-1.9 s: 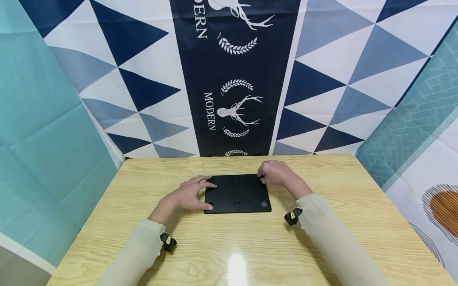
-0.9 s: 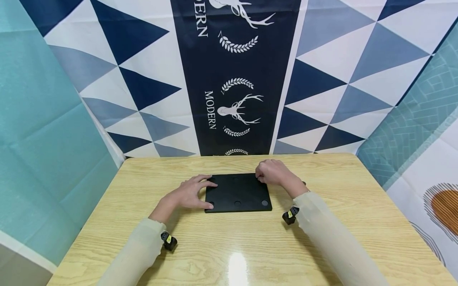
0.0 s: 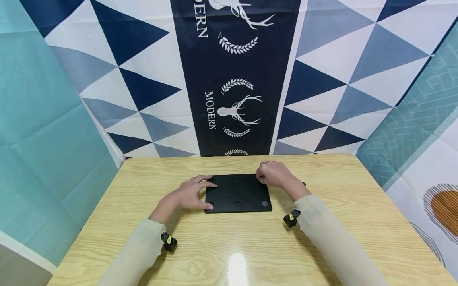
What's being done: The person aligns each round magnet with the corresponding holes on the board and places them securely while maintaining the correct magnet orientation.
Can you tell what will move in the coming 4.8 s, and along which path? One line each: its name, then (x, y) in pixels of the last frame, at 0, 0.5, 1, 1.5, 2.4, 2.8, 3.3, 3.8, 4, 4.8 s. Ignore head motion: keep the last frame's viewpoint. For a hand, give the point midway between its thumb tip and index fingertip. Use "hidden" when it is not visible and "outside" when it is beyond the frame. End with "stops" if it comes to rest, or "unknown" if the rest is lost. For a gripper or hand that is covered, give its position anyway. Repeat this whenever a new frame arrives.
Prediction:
right hand: (267, 179) (267, 180) (266, 180) (266, 179) (267, 180) (271, 180) (277, 180) (282, 179) (284, 179) (298, 176)

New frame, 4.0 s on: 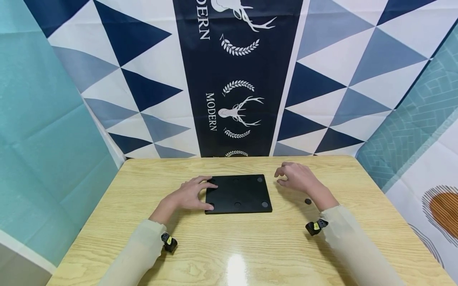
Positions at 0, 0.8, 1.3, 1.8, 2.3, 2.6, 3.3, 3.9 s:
right hand: (285, 180) (298, 177) (304, 176) (306, 178) (308, 181) (308, 183) (309, 187) (310, 188)

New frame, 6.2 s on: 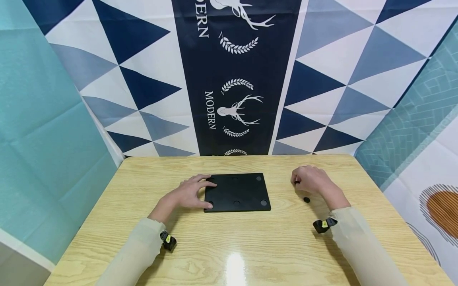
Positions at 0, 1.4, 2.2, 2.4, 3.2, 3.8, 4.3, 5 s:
round dark gray magnet: (297, 182) (291, 180) (285, 180) (283, 179) (277, 179) (271, 178) (265, 177) (259, 175)
right hand: (302, 185) (297, 182) (291, 181) (289, 181) (284, 181) (281, 180) (272, 179) (264, 178)

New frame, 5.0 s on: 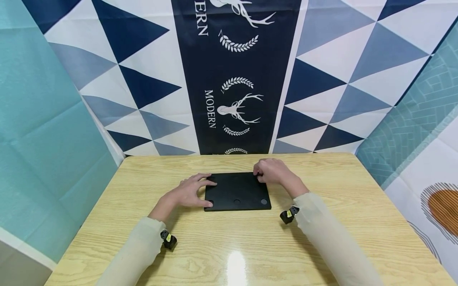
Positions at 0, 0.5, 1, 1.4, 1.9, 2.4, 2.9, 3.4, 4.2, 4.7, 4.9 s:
round dark gray magnet: (259, 174) (254, 175) (250, 175) (246, 175) (241, 174) (238, 174) (236, 177) stops
right hand: (265, 177) (260, 177) (256, 178) (251, 177) (247, 176) (243, 177) stops

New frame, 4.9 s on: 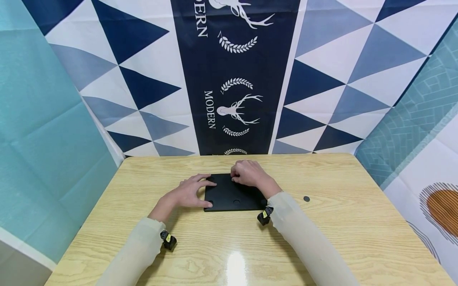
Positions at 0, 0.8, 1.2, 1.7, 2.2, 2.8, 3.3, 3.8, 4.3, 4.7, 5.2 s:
right hand: (240, 179) (242, 179) (244, 179) (244, 180) (248, 182) (253, 185) (257, 186) (265, 188) (272, 188) (279, 188) (291, 186)

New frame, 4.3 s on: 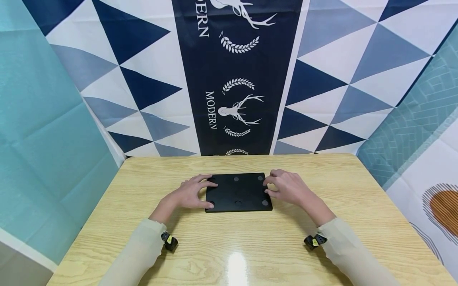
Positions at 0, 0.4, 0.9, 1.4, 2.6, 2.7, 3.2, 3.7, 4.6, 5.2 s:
right hand: (273, 189) (281, 189) (293, 187) (301, 186) (311, 197) (311, 198) (313, 203) (316, 203) (315, 201) (312, 196)

